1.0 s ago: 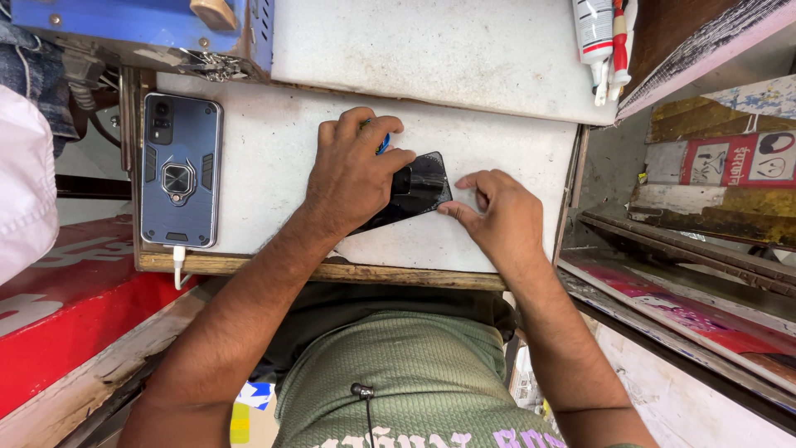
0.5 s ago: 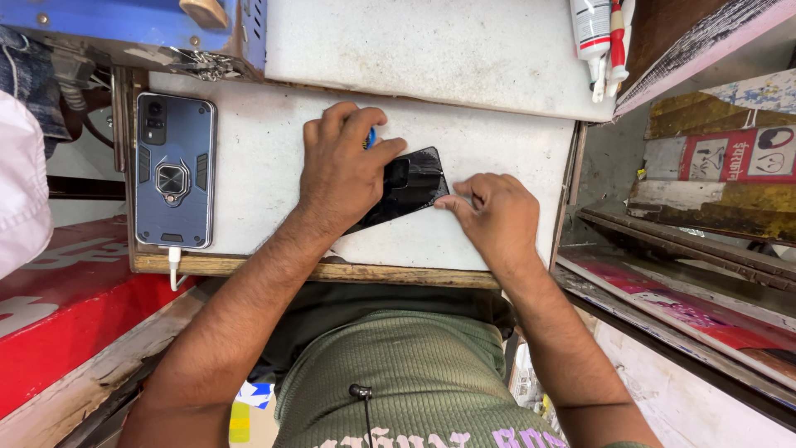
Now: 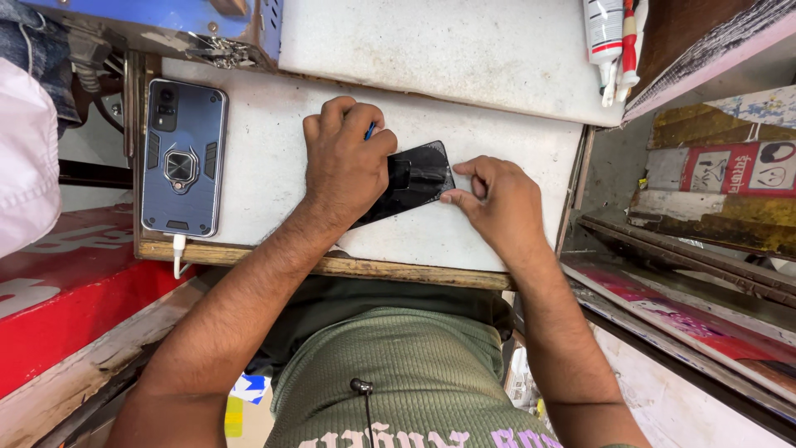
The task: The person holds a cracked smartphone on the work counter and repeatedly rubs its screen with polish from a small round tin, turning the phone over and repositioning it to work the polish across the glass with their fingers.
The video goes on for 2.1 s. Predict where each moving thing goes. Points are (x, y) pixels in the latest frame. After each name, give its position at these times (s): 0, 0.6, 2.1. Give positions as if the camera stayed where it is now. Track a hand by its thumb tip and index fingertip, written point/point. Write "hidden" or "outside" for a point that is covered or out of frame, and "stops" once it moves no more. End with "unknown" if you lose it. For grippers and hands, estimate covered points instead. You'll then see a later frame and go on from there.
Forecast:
left hand: (380, 145)/(389, 151) (380, 148)/(391, 153) (392, 154)/(407, 147)
right hand: (441, 202)/(462, 176) (441, 202)/(471, 181) (441, 205)/(481, 215)

